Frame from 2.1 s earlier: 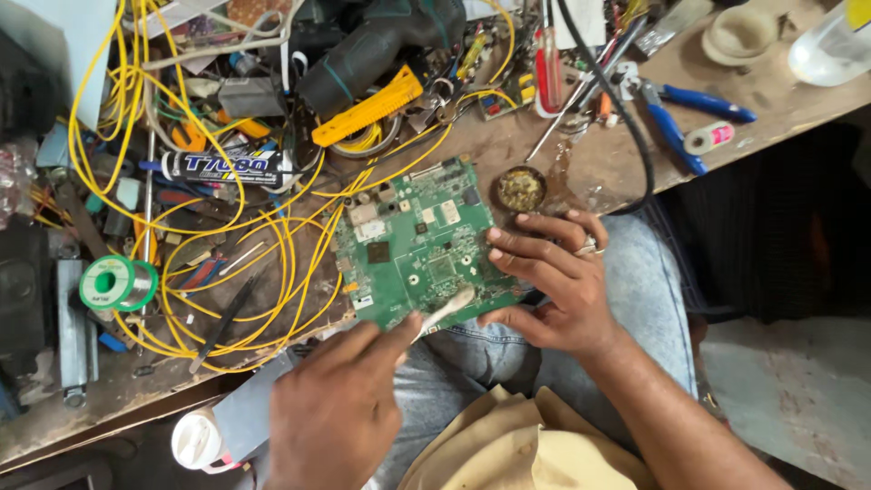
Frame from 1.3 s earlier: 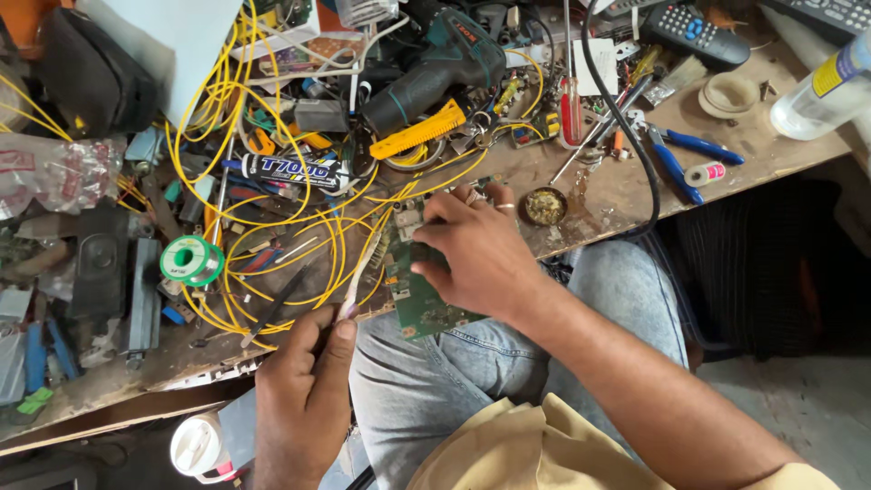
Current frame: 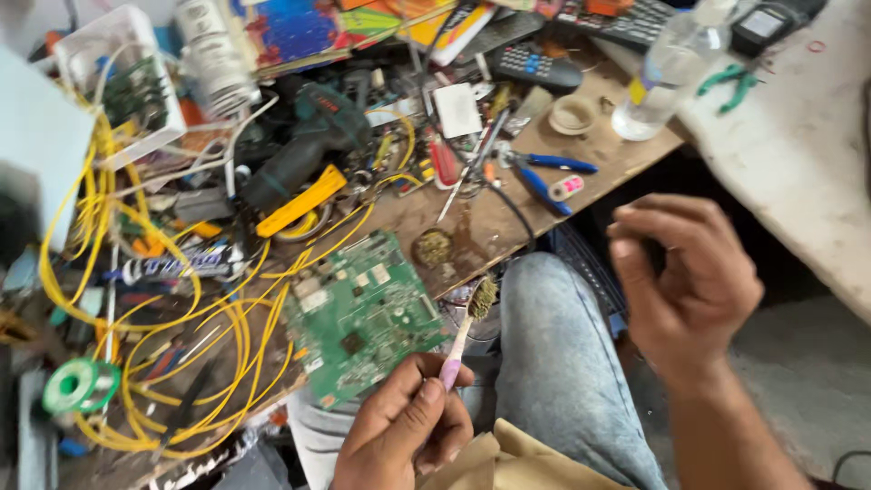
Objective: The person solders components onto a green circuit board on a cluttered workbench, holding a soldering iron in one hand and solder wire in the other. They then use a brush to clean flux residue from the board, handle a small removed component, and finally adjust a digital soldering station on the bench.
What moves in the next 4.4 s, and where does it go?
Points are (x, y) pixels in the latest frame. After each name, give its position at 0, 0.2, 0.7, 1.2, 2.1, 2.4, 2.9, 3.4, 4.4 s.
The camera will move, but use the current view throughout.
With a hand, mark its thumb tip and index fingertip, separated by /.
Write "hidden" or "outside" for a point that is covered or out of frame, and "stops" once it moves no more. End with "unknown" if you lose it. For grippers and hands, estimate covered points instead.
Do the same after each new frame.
white and pink toothbrush: (459, 347) (510, 321) (664, 42) (676, 27) (679, 36) (678, 34) (438, 100) (346, 325) (403, 375)
small dark square chip: (352, 343) (352, 343) hidden hidden hidden hidden hidden hidden (452, 401)
left hand: (434, 380)/(465, 379) (501, 345)/(525, 337) (670, 52)/(690, 47) (679, 44)/(691, 31) (680, 52)/(693, 39) (679, 50)/(690, 37) (435, 149)/(446, 127) (355, 357)/(330, 318) (446, 438)/(392, 353)
right hand: (641, 225)/(650, 209) (681, 151)/(766, 101) (650, 81)/outside (654, 71)/outside (650, 75)/outside (653, 71)/outside (619, 176)/(667, 147) (427, 338)/(423, 324) (464, 411)/(439, 383)

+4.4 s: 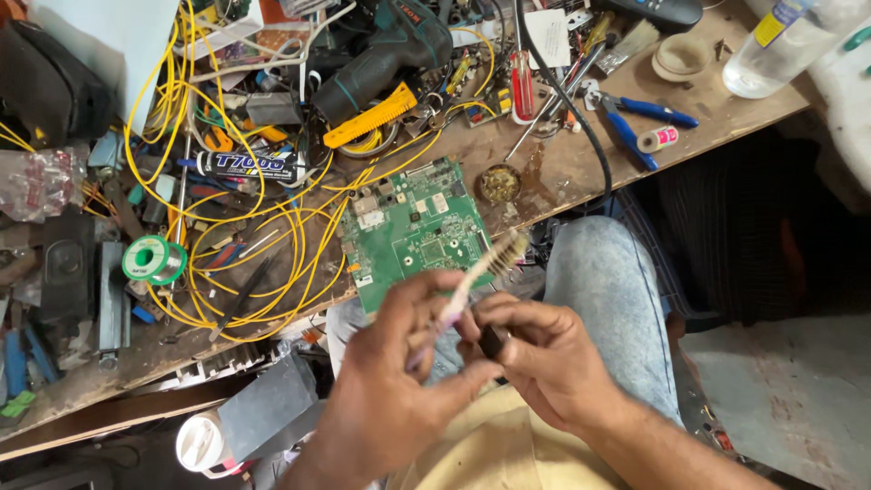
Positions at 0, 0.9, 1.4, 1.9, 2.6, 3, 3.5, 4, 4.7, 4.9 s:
white and pink toothbrush: (456, 302) (441, 360) (442, 361) (475, 372) (476, 380) (429, 356) (468, 363) (441, 320) (469, 342) (460, 339)
small dark square chip: (493, 342) (512, 364) (509, 380) (513, 368) (530, 369) (526, 360) (524, 341) (524, 283) (509, 280) (504, 306)
left hand: (491, 369)/(447, 279) (418, 370)/(415, 347) (435, 372)/(428, 352) (438, 373)/(436, 361) (435, 377)/(429, 361) (413, 363)/(402, 346) (442, 362)/(432, 347) (436, 347)/(426, 333) (457, 365)/(443, 346) (455, 363)/(440, 341)
right hand: (509, 348)/(487, 319) (533, 364)/(517, 341) (520, 374)/(510, 361) (527, 367)/(515, 356) (548, 374)/(534, 351) (547, 369)/(529, 329) (543, 356)/(542, 331) (541, 306)/(545, 280) (519, 304)/(519, 279) (520, 309)/(511, 281)

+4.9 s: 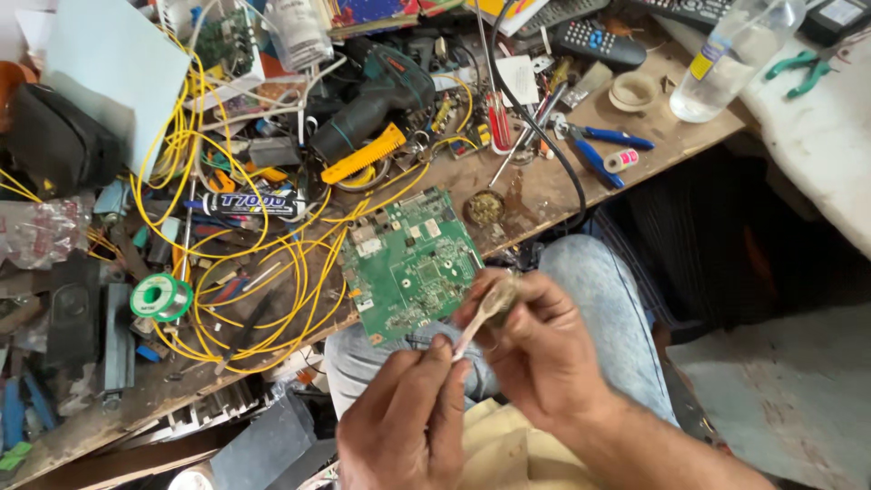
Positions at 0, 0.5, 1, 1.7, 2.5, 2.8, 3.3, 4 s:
white and pink toothbrush: (464, 340) (484, 345) (466, 340) (469, 342) (437, 367) (455, 380) (413, 349) (407, 373)
small dark square chip: (501, 309) (505, 292) (497, 311) (516, 305) (478, 357) (501, 375) (478, 360) (472, 363)
left hand: (461, 364)/(446, 343) (459, 365)/(450, 354) (468, 366)/(453, 345) (461, 370)/(444, 351) (472, 374)/(452, 339) (493, 396)/(463, 354) (477, 393)/(463, 367) (451, 395)/(424, 364)
right hand: (515, 311)/(505, 286) (522, 309)/(512, 280) (520, 305)/(506, 289) (536, 308)/(524, 289) (511, 351)/(482, 327) (508, 367)/(489, 345) (478, 390)/(490, 336) (474, 384)/(476, 342)

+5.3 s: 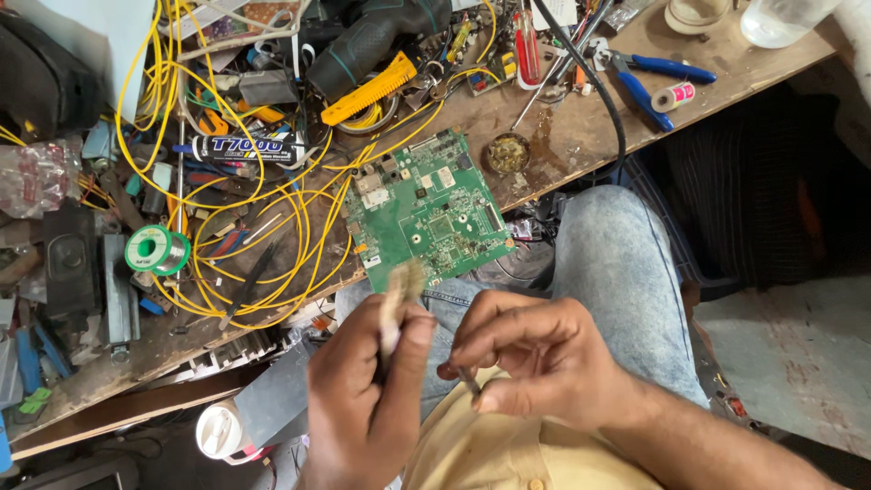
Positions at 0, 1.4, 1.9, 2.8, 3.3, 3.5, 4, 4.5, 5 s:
white and pink toothbrush: (391, 324) (482, 328) (487, 328) (494, 330) (488, 328) (490, 334) (493, 341) (505, 336) (517, 341)
small dark square chip: (470, 381) (533, 304) (541, 300) (557, 293) (543, 288) (548, 304) (573, 304) (566, 310) (560, 319)
left hand: (423, 326)/(422, 320) (468, 365)/(459, 343) unknown
right hand: (490, 408)/(465, 361) (560, 312)/(520, 284) (516, 319)/(496, 289) (570, 324)/(532, 289) (560, 310)/(525, 279) (562, 323)/(526, 292) (583, 333)/(554, 286) (585, 343)/(548, 294) (583, 345)/(550, 298)

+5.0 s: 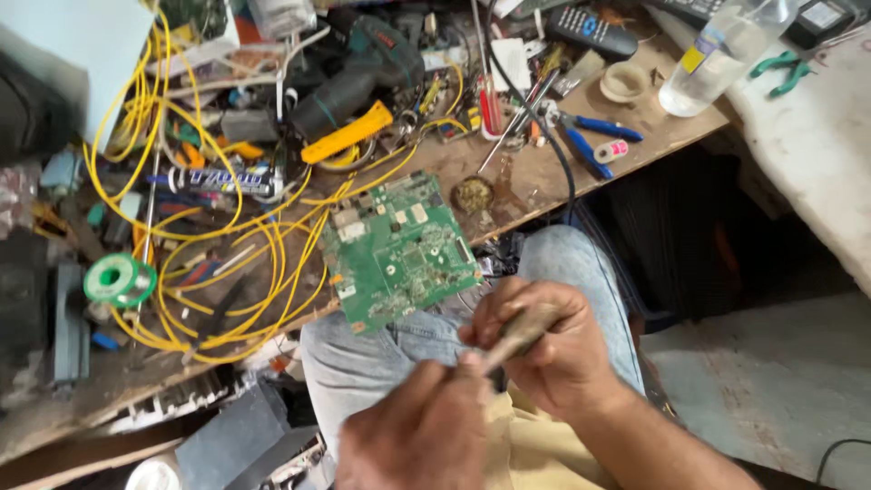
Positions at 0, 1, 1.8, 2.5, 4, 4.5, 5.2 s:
white and pink toothbrush: (490, 361) (387, 360) (414, 388) (445, 367) (450, 369) (458, 370) (484, 374)
small dark square chip: (528, 338) (528, 329) (471, 370) (491, 348) (522, 332) (522, 338) (519, 330)
left hand: (464, 397)/(463, 374) (430, 390)/(409, 359) (464, 389)/(442, 349) (431, 378)/(412, 372) (448, 379)/(428, 374) (454, 372)/(438, 365) (455, 389)/(438, 382)
right hand: (548, 359)/(518, 319) (563, 345)/(512, 300) (504, 372)/(465, 334) (510, 356)/(486, 319) (524, 356)/(530, 273) (521, 361)/(538, 275) (544, 349)/(555, 279)

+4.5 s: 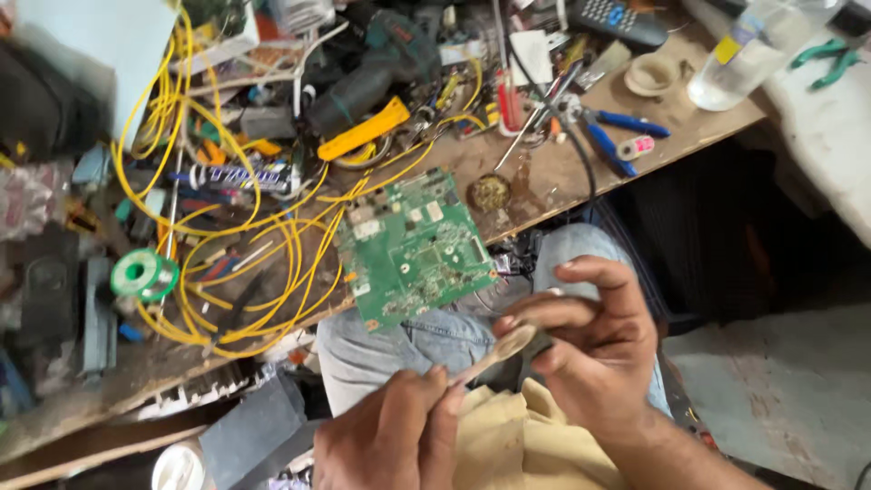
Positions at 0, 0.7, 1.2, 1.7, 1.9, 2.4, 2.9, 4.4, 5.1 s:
white and pink toothbrush: (470, 373) (497, 377) (504, 379) (501, 371) (482, 367) (403, 354) (405, 400) (391, 367) (388, 412)
small dark square chip: (536, 342) (534, 333) (532, 342) (526, 376) (539, 357) (529, 347) (490, 374) (469, 368) (469, 386)
left hand: (466, 376)/(450, 367) (467, 391)/(450, 384) (472, 399)/(459, 390) (475, 393)/(458, 387) (475, 389)/(460, 378) (455, 390)/(445, 378) (480, 406)/(457, 369) (457, 388)/(442, 360) (466, 406)/(446, 364)
right hand: (535, 366)/(555, 277) (559, 354)/(572, 282) (561, 356)/(569, 280) (550, 376)/(551, 291) (559, 371)/(562, 286) (542, 371)/(537, 319) (513, 399)/(499, 349) (492, 392)/(483, 349) (494, 413)/(481, 358)

